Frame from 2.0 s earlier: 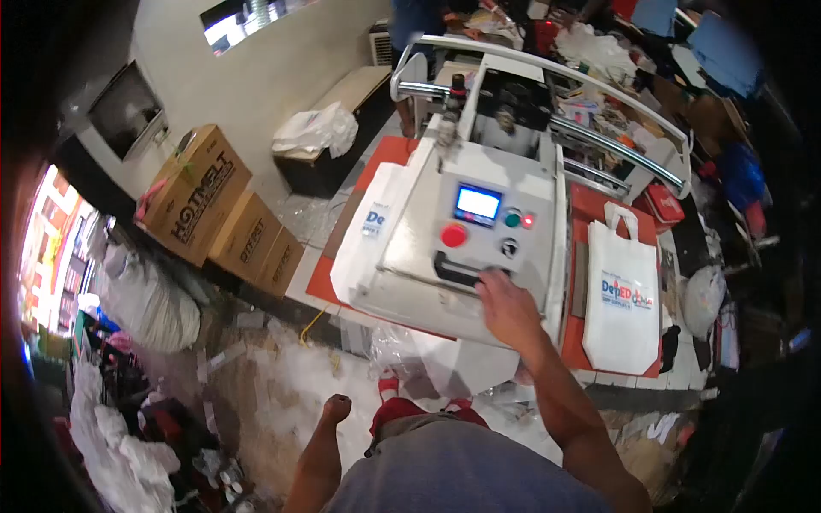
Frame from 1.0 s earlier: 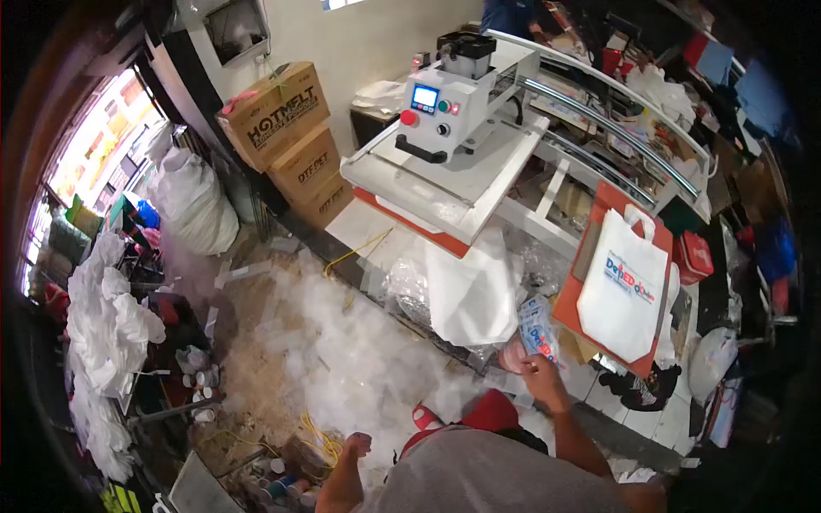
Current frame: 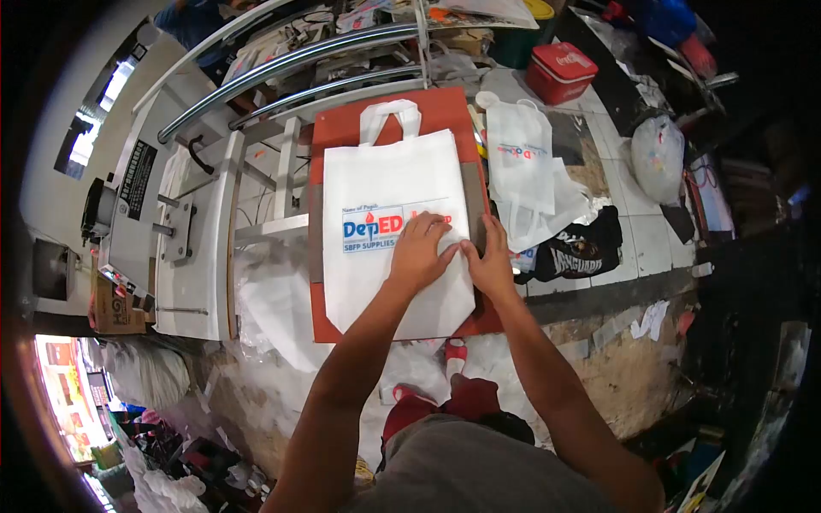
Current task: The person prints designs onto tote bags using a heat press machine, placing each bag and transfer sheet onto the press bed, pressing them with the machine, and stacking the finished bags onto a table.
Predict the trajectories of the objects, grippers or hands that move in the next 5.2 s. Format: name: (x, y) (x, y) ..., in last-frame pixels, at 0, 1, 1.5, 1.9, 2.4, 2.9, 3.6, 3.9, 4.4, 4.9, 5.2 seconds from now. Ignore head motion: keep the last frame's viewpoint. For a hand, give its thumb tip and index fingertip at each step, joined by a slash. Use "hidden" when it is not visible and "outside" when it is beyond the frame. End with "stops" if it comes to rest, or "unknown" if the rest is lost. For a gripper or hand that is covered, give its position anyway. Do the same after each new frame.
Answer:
clear transfer backing film: (395, 227) (326, 389) hidden hidden hidden hidden hidden hidden hidden hidden hidden
white tote bag: (280, 301) (280, 301) (296, 320) (294, 329) (284, 364) (228, 393) (386, 233) (390, 239) stops
left hand: (450, 243)/(445, 226) (337, 410)/(336, 408) (307, 438)/(308, 438) (302, 401)/(302, 399) (271, 379)/(279, 374) (160, 366)/(152, 339) (324, 247)/(326, 227) (329, 260)/(326, 238) (323, 243)/(311, 222) (354, 194)/(346, 169) (348, 250)/(334, 220)
right hand: (464, 241)/(487, 213) (327, 376)/(331, 369) (326, 315)/(334, 307) (326, 320)/(333, 317) (300, 365)/(302, 348) (266, 369)/(261, 354) (455, 272)/(453, 247) (461, 279)/(462, 255) (446, 251)/(447, 229) (404, 219)/(417, 185) (412, 236)/(424, 202)

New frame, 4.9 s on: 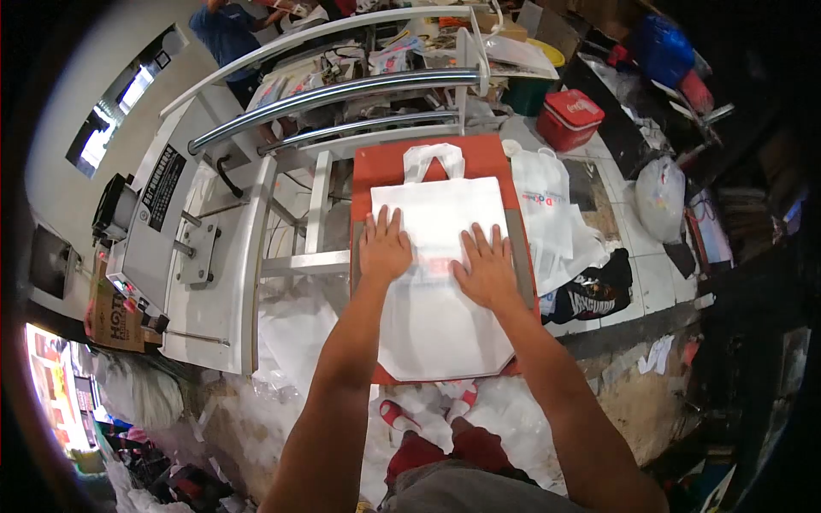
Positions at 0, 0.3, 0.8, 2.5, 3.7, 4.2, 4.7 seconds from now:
DepED logo transfer sheet: hidden hidden hidden (417, 403) (439, 266) stops
left hand: (403, 234)/(396, 208) (397, 290)/(384, 259) (390, 327)/(374, 298) (388, 442)/(385, 425) (399, 298)/(387, 270) (401, 309)/(394, 283) (279, 337)/(271, 324)
right hand: (457, 261)/(469, 229) (466, 278)/(477, 246) (490, 310)/(501, 280) (434, 414)/(432, 408) (481, 308)/(487, 281) (480, 310)/(485, 285) (526, 315)/(533, 303)

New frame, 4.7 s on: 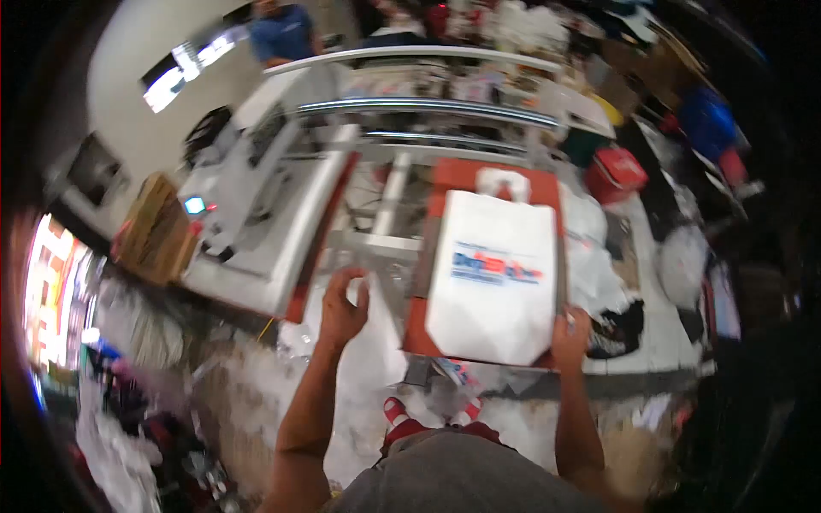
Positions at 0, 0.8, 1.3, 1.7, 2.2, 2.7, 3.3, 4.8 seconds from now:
white sliding heat press head: (250, 205) (257, 199) (320, 220) (393, 235) (468, 257) (328, 213) stops
left hand: (363, 283)/(360, 270) (244, 248)/(234, 250) (308, 293)/(308, 282) (294, 376)/(295, 371) (317, 404)/(317, 404) (272, 393)/(274, 395) (224, 270)/(225, 264) (229, 270)/(221, 261)
right hand: (561, 315)/(569, 306) (592, 398)/(594, 401) (401, 322)/(399, 311) (359, 296)/(359, 275) (451, 301)/(451, 283) (349, 304)/(361, 285) (294, 270)/(310, 258) (339, 342)/(350, 338)

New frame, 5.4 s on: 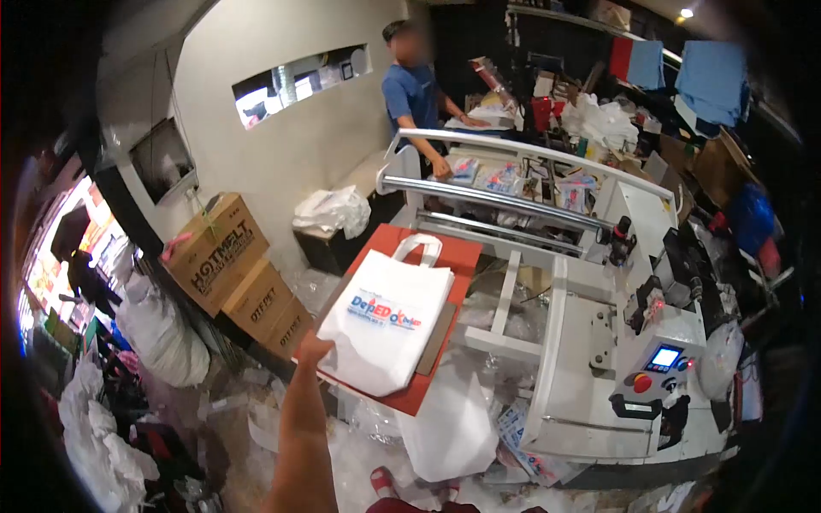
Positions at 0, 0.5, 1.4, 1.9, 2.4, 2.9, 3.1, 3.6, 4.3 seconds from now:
white tote bag with DepED print: (382, 321) (364, 495) hidden hidden hidden hidden hidden hidden hidden
left hand: (334, 339)/(324, 329) outside unknown
right hand: (518, 509)/(521, 511) (459, 498)/(466, 496) unknown

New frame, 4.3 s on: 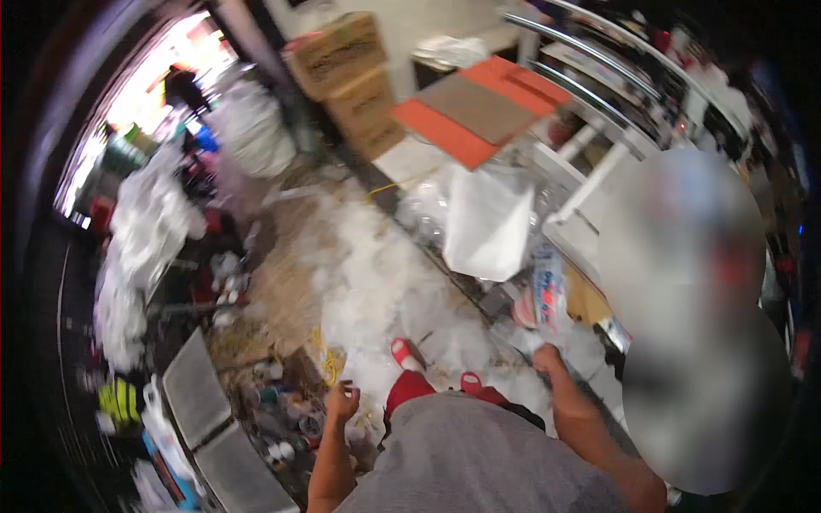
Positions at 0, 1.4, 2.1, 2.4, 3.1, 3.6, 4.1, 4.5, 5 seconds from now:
white tote bag: (488, 224) (419, 224) (504, 51) (482, 119) (471, 121) stops
left hand: (354, 386)/(347, 377) (398, 146)/(407, 133) (426, 37)/(434, 28) (428, 91)/(435, 86) (416, 99)/(421, 93) (415, 99)/(421, 94) (363, 159)/(363, 156) (382, 220)/(379, 220) (390, 215)/(390, 216)
right hand: (537, 359)/(539, 358) (469, 219)/(487, 211) (499, 60)/(506, 55) (490, 125)/(497, 125) (478, 136)/(484, 136) (480, 135)/(486, 136) (518, 295)/(519, 301) (563, 330)/(565, 335) (569, 321)/(573, 326)

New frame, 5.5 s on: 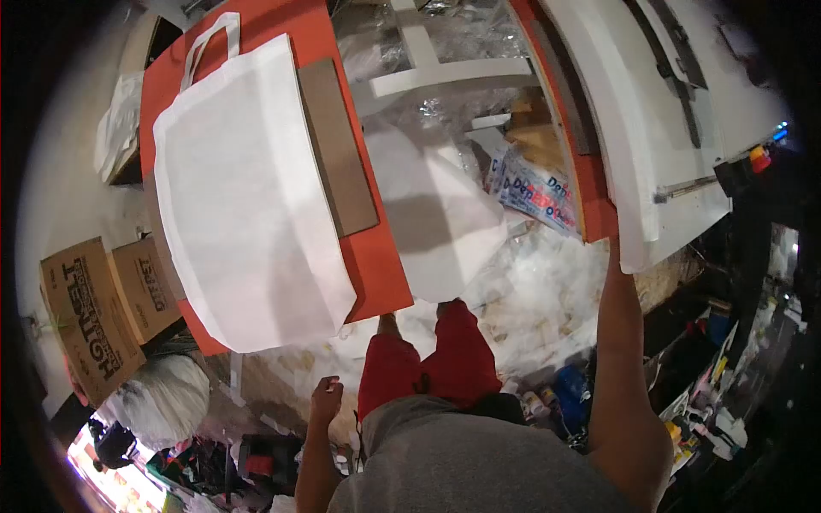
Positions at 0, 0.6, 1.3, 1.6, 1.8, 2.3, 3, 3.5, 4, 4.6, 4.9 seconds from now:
DepED logo transfer sheet: hidden (581, 272) (298, 360) (237, 265) (224, 256) (202, 213) (194, 228) stops
left hand: (338, 381)/(335, 376) (378, 370)/(373, 350) (219, 363)/(210, 330) (173, 280)/(172, 269) (156, 265)/(156, 255) (145, 215)/(143, 208) (145, 265)/(126, 251) (181, 284)/(159, 260) (180, 285)/(162, 260) stops
right hand: (603, 195)/(609, 192) (586, 271)/(589, 267) (367, 246)/(370, 235) (310, 173)/(317, 159) (293, 174)/(298, 156) (260, 252)/(244, 213) (267, 256)/(264, 209) stops

